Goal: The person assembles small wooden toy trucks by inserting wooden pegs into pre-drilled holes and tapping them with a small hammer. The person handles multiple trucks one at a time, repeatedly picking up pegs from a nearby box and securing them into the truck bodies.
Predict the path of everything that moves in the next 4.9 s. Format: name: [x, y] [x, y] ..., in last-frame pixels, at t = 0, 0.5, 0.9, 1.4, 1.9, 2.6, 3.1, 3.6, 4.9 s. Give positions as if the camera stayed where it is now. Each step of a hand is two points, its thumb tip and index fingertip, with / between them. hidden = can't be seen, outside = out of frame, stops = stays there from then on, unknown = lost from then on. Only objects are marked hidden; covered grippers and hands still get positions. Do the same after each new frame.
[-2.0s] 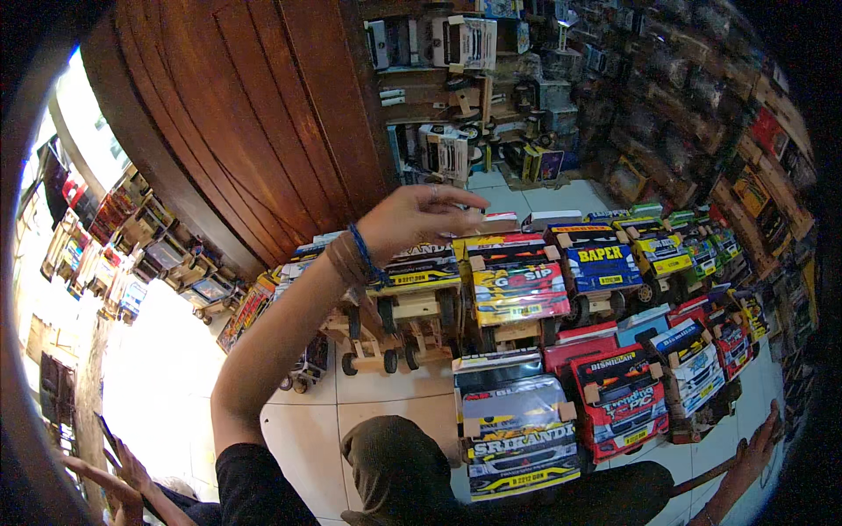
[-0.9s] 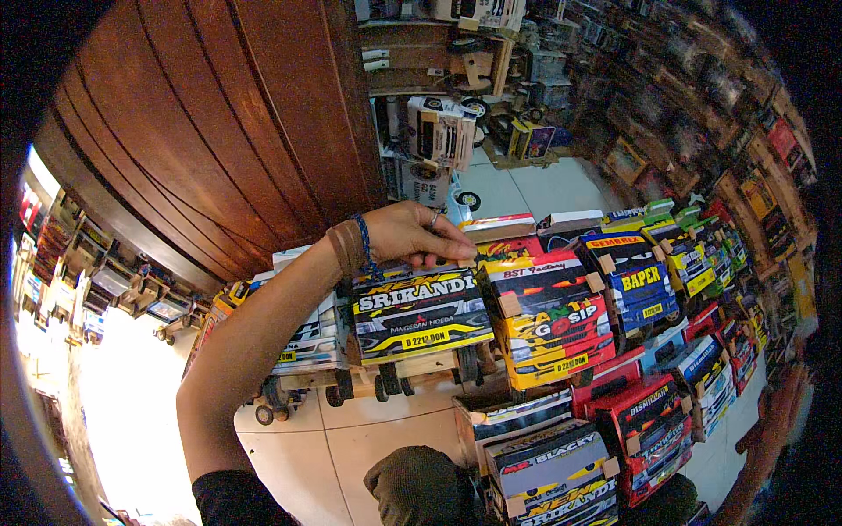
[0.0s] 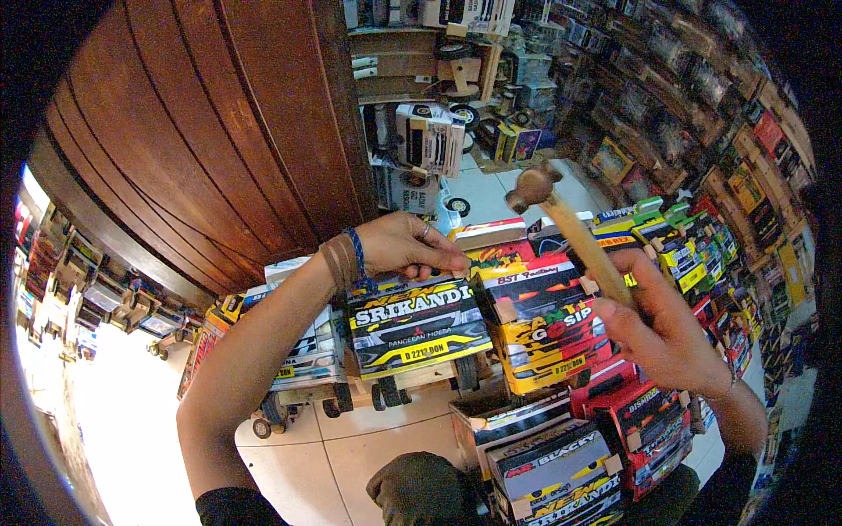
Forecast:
small hammer with wooden handle: [580, 239] [493, 280] [483, 280] [483, 292] [497, 259] [611, 221] hidden [721, 475] [723, 389]
left hand: [460, 265]/[458, 268] [440, 266]/[455, 264] [449, 265]/[454, 267] [448, 270]/[452, 271] [448, 271]/[459, 268] [464, 263]/[463, 266] [451, 243]/[448, 253] [378, 212]/[382, 214] [250, 299]/[254, 295]
right hand: [604, 305]/[596, 271] [550, 329]/[526, 275] [549, 330]/[516, 275] [555, 333]/[517, 283] [553, 328]/[521, 268] [652, 301]/[643, 235] unknown

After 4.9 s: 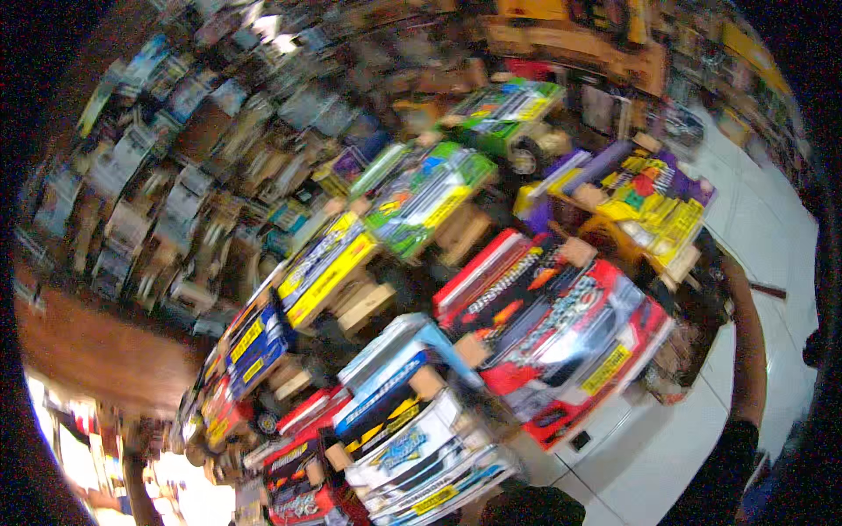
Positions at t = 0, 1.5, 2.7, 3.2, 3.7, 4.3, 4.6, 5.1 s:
small hammer with wooden handle: [753, 285] hidden hidden outside outside [165, 327] [169, 388] [175, 392]
small wooden peg block: hidden [717, 311] [176, 401] [194, 396] [196, 400] stops
left hand: [157, 416]/[164, 413] [170, 460]/[170, 439] [168, 401]/[176, 393] [187, 396]/[194, 386] [189, 399]/[197, 390] stops
right hand: [717, 268]/[720, 265] [723, 426]/[726, 275] unknown

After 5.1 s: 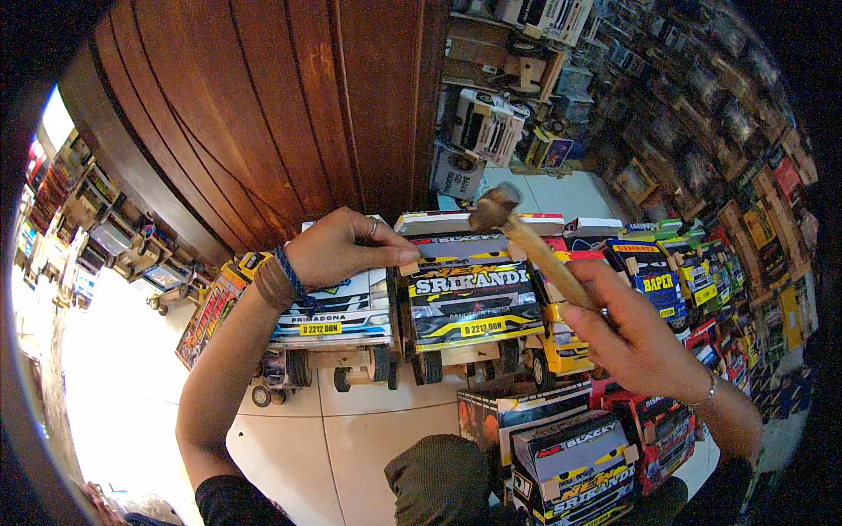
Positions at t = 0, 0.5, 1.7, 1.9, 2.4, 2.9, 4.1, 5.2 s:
small hammer with wooden handle: [546, 260] [550, 241] [496, 276] [486, 276] [507, 246] [498, 251] [496, 280] [714, 432]
left hand: [408, 260]/[412, 253] [406, 257]/[411, 251] [404, 257]/[412, 250] [404, 257]/[410, 251] [405, 259]/[412, 253] [406, 260]/[410, 254] [405, 257]/[401, 256] [360, 195]/[353, 195]
right hand: [573, 316]/[568, 288] [574, 287]/[565, 252] [536, 320]/[512, 263] [536, 321]/[508, 265] [535, 313]/[521, 248] [538, 307]/[518, 252] [500, 341]/[512, 270] [712, 422]/[711, 433]

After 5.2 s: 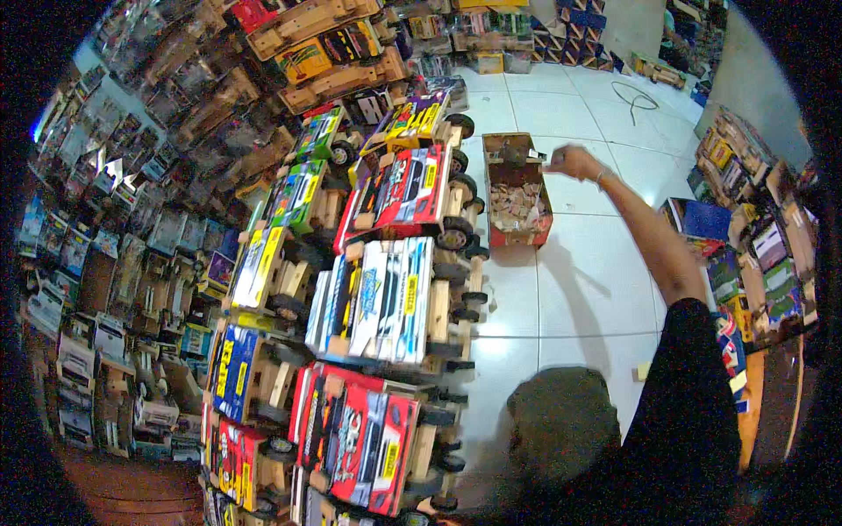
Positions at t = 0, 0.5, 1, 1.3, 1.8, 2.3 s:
small hammer with wooden handle: [559, 166] [574, 198] [546, 176] [541, 181] [577, 121] [397, 409]
small wooden peg block: hidden hidden hidden [526, 189] [482, 113] hidden
left hand: [188, 509]/[194, 503] [180, 519]/[184, 517] outside/[185, 523] outside [197, 485]/[181, 462] outside
right hand: [541, 170]/[559, 170] [528, 193]/[530, 190] [532, 180]/[536, 182] [529, 182]/[532, 180] [512, 113]/[507, 111] [329, 412]/[317, 394]

